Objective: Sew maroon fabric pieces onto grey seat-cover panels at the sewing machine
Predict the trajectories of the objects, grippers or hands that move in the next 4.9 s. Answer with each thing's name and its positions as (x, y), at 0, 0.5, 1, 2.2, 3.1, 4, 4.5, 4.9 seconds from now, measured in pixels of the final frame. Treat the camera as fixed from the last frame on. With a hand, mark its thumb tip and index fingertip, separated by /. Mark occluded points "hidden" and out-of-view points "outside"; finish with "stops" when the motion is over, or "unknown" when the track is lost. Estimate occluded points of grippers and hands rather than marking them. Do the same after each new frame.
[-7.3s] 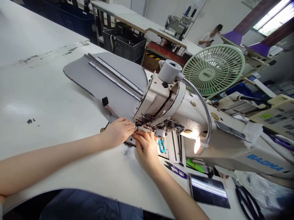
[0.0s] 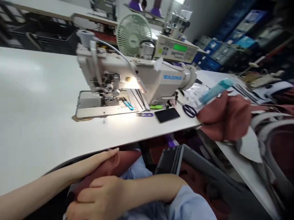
maroon fabric piece: (108, 171) (39, 165) (41, 151) (16, 124) (15, 142) (50, 142) (79, 161) (94, 146)
grey seat-cover panel with white strips: hidden hidden hidden hidden hidden hidden (21, 128) (45, 122)
left hand: (117, 156)/(121, 154) (34, 133)/(47, 133) outside/(15, 103) (9, 165)/(25, 145) outside unknown
right hand: outside (74, 160)/(63, 152) (65, 117)/(61, 100) (78, 109)/(60, 110) (75, 110)/(58, 109) (71, 107)/(54, 103) (88, 124)/(77, 120) (102, 132)/(89, 129)

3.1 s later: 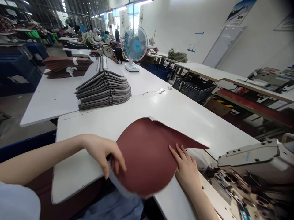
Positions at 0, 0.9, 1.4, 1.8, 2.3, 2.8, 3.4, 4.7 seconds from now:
maroon fabric piece: (148, 154) (146, 158) (148, 217) outside outside outside outside outside
grey seat-cover panel with white strips: (103, 70) (103, 105) (158, 153) (168, 161) (172, 160) (173, 155) (175, 158) (182, 157)
left hand: (110, 179)/(127, 173) (135, 95)/(146, 87) (187, 171)/(195, 175) (188, 195)/(198, 193) (183, 183)/(199, 189) (182, 181)/(203, 186) (190, 189)/(206, 190) (203, 191)/(198, 193)
right hand: (178, 159)/(170, 146) (177, 153)/(171, 141) (178, 188)/(173, 171) outside/(177, 197) outside/(182, 193) (188, 215)/(179, 193) outside/(189, 200) (200, 215)/(194, 197)

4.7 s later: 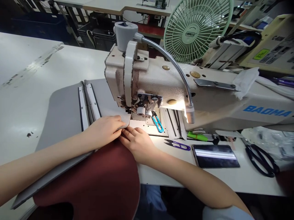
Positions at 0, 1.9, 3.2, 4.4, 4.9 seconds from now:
maroon fabric piece: (101, 178) (81, 180) (90, 164) (88, 156) (91, 150)
grey seat-cover panel with white strips: (80, 122) (83, 110) (84, 110) (81, 109) (79, 105)
right hand: (126, 144)/(120, 137) (124, 141)/(120, 132) (109, 172)/(99, 161) (110, 174)/(103, 161) (115, 163)/(106, 153)

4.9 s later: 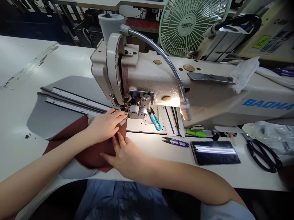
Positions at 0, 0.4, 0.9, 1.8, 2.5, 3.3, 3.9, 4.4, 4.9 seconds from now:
maroon fabric piece: (87, 150) (89, 145) (89, 145) (88, 144) (90, 137) (80, 135) (84, 123) (87, 113) (90, 108)
grey seat-cover panel with white strips: (73, 105) (77, 101) (78, 101) (73, 103) (73, 101) (69, 94) (70, 87) (74, 85) (73, 83)
left hand: (116, 124)/(125, 116) (118, 122)/(126, 114) (119, 123)/(125, 118) (120, 120)/(124, 119) (124, 115)/(122, 118) (117, 134)/(122, 128) (116, 127)/(121, 128) (116, 120)/(122, 123) (115, 120)/(117, 120)
right hand: (112, 162)/(103, 152) (115, 152)/(105, 144) (115, 151)/(107, 143) (115, 150)/(105, 143) (117, 141)/(106, 135) (114, 159)/(106, 150) (116, 152)/(112, 140) (114, 144)/(114, 130) (115, 139)/(116, 126)

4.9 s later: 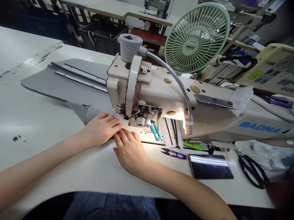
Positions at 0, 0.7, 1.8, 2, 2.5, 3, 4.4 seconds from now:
left hand: (115, 127)/(117, 127) (117, 128)/(123, 128) (122, 121)/(122, 126) (120, 121)/(122, 127) (119, 121)/(123, 126) (121, 124)/(124, 126) (122, 117)/(121, 121)
right hand: (113, 148)/(115, 134) (111, 146)/(113, 132) (121, 140)/(122, 134) (124, 137)/(125, 136) (120, 138)/(120, 125) (124, 135)/(125, 134) (125, 132)/(125, 131)

